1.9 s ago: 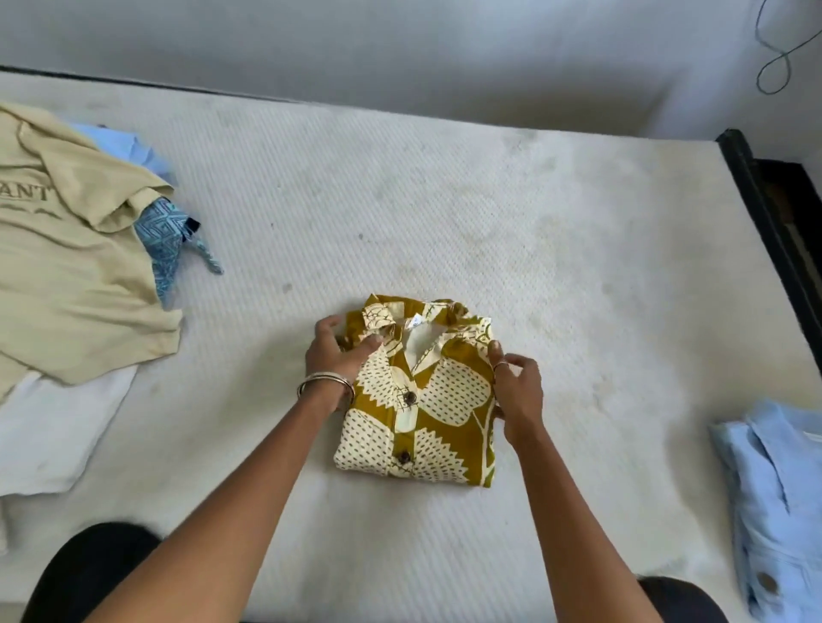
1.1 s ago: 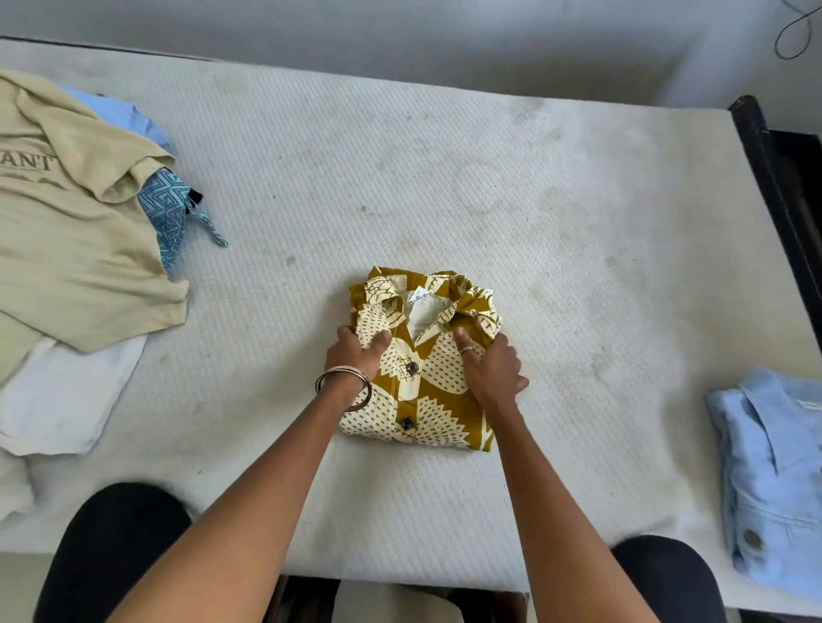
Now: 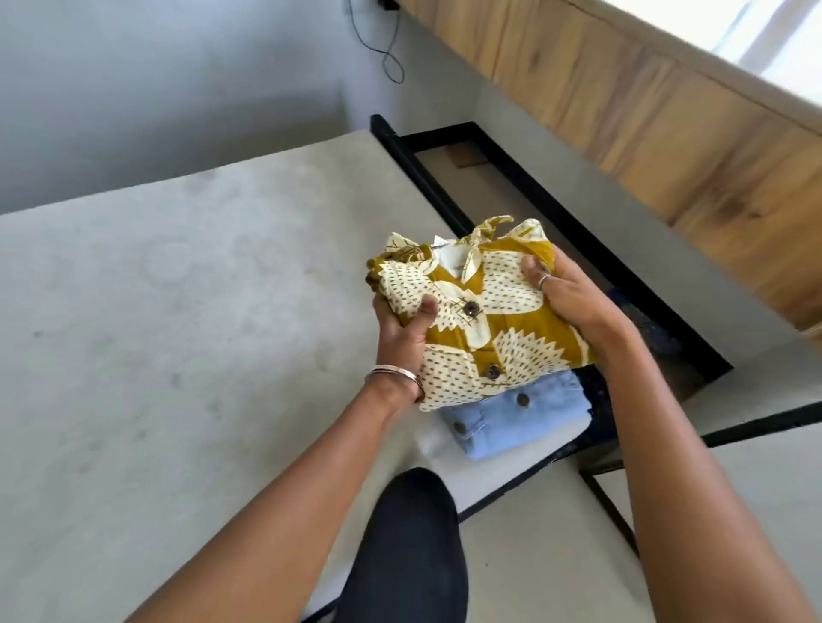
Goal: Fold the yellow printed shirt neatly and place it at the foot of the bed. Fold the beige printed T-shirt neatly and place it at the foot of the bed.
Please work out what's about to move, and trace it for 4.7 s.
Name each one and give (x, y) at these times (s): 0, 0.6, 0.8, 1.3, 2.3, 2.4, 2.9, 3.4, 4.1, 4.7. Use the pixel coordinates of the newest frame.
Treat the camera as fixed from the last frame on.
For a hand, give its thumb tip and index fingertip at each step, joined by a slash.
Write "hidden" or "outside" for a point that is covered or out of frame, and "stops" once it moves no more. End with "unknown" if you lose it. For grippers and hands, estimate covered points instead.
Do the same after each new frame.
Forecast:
yellow printed shirt: (478, 316) (510, 349) (512, 364) (511, 365) (476, 401) stops
beige printed T-shirt: outside outside outside outside outside outside outside outside (146, 383) (164, 340)
left hand: (440, 299)/(410, 284) (486, 390)/(457, 372) (498, 422)/(465, 389) (431, 395)/(420, 386) outside outside outside outside outside outside
right hand: (525, 255)/(516, 250) (539, 321)/(535, 314) (538, 336)/(538, 326) (460, 375)/(464, 342) (78, 431)/(84, 423) outside outside outside outside outside

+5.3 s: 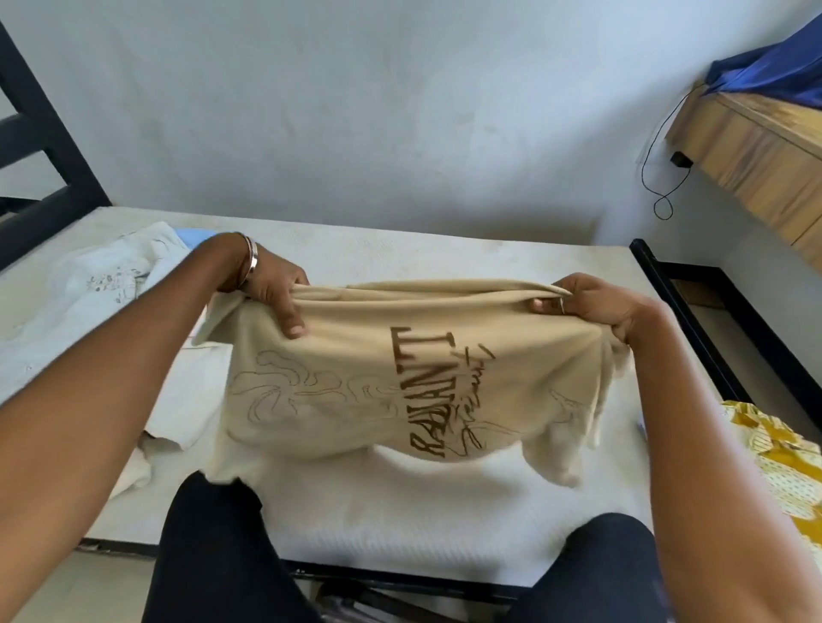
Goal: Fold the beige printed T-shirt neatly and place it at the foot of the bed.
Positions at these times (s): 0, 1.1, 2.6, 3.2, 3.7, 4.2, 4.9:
beige printed T-shirt: (417, 379) (388, 362) (418, 340) (421, 281) (404, 387) (409, 400) (410, 399)
left hand: (300, 339)/(296, 320) (389, 423)/(390, 403) (351, 286)/(349, 283) (317, 335)/(330, 313) (309, 483)/(332, 438) (365, 490)/(380, 460) (326, 460)/(319, 439)
right hand: (528, 313)/(542, 319) (456, 405)/(452, 402) (506, 322)/(503, 314) (547, 350)/(528, 321) (536, 485)/(529, 489) (532, 475)/(557, 471) (447, 506)/(456, 476)

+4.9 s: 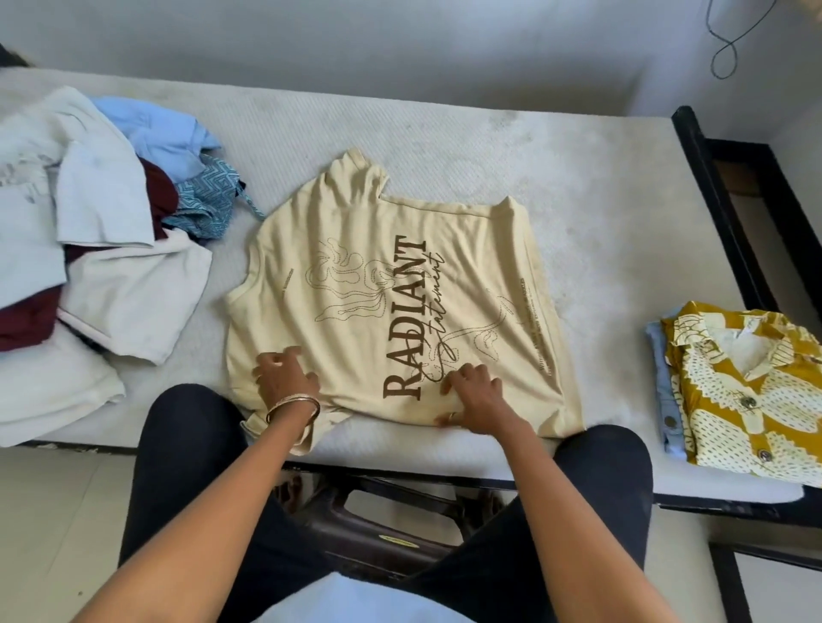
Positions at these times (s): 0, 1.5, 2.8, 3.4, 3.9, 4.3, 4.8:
beige printed T-shirt: (396, 315) (399, 265) (410, 298) (410, 289) (412, 279) (401, 340) (426, 106)
left hand: (309, 376)/(300, 353) (273, 268)/(276, 271) (321, 339)/(338, 313) (321, 282)/(328, 278) (305, 282)/(297, 280) (285, 406)/(290, 379) outside
right hand: (436, 419)/(446, 389) (518, 315)/(506, 295) (552, 363)/(562, 344) (592, 333)/(600, 312) (599, 314)/(603, 310) (573, 408)/(579, 400) (669, 82)/(654, 54)

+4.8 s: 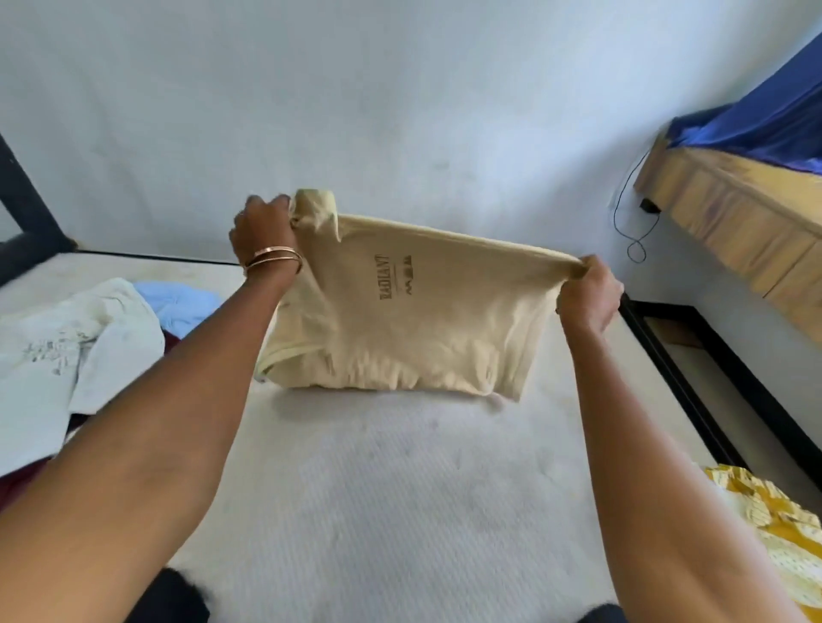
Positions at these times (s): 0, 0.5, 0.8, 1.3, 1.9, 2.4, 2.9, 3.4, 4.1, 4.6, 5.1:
beige printed T-shirt: (411, 308) (399, 373) (371, 496) (395, 404) (407, 296) (384, 452) (385, 451) (387, 446) (390, 435) (394, 432) (391, 438)
left hand: (279, 212)/(279, 214) (274, 361)/(288, 355) (238, 610)/(250, 590) (293, 331)/(291, 331) (297, 326)/(301, 306) (299, 578)/(296, 567) (327, 539)/(311, 535) (389, 359)/(392, 348) (395, 337)/(389, 341) (382, 341)/(386, 338) (383, 344)/(387, 335)
right hand: (584, 297)/(570, 277) (557, 390)/(538, 388) (571, 595)/(568, 599) (502, 357)/(505, 366) (559, 351)/(554, 335) (563, 562)/(541, 564) (538, 507)/(532, 501) (492, 382)/(496, 387) (501, 359)/(516, 365) (523, 335)/(523, 333) (500, 367)/(520, 370)

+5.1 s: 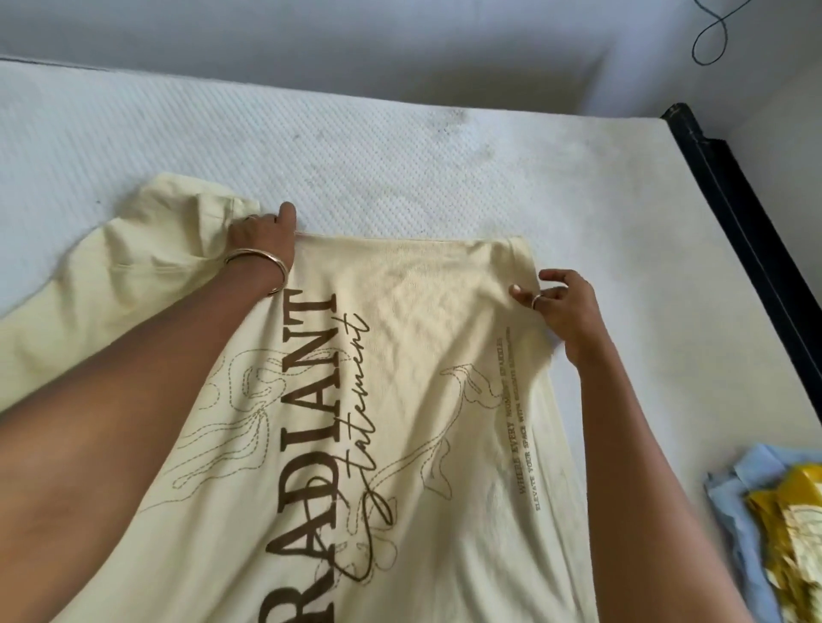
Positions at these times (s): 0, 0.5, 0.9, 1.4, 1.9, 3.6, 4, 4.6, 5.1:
beige printed T-shirt: (306, 430) (287, 452) (287, 479) (291, 495) (288, 520) (285, 408) (292, 436) (304, 481) (287, 484)
left hand: (275, 240)/(282, 218) (363, 471)/(350, 451) outside/(320, 586) outside/(374, 620) outside (75, 554)/(79, 573) unknown
right hand: (507, 285)/(536, 282) (574, 356)/(577, 368) (602, 556)/(608, 588) (586, 602)/(604, 605) outside/(534, 619) (508, 504)/(506, 540) unknown

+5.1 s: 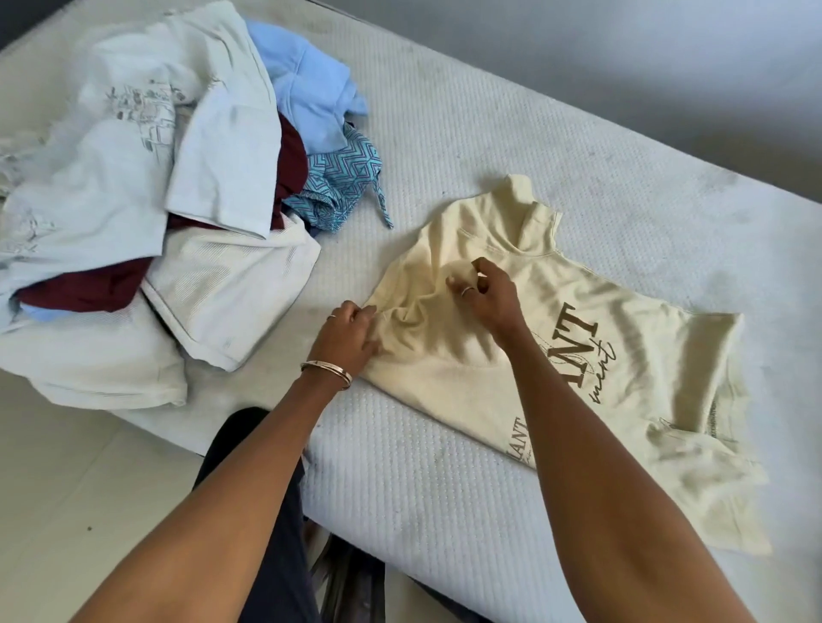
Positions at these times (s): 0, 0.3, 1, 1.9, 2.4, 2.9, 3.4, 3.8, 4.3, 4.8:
left hand: (373, 347)/(369, 315) (372, 316)/(366, 308) (363, 321)/(363, 315) (376, 343)/(372, 334) (381, 338)/(376, 339) (382, 336)/(374, 339) (478, 438)/(518, 407) (484, 437)/(536, 418) (482, 430)/(547, 411) (506, 457)/(541, 408)
right hand: (452, 279)/(468, 288) (478, 271)/(478, 244) (535, 349)/(519, 345) (519, 339)/(537, 357) (504, 395)/(538, 361) (540, 356)/(557, 350) (604, 446)/(633, 418) (660, 463)/(668, 428) (704, 505)/(704, 458) (727, 500)/(725, 487)

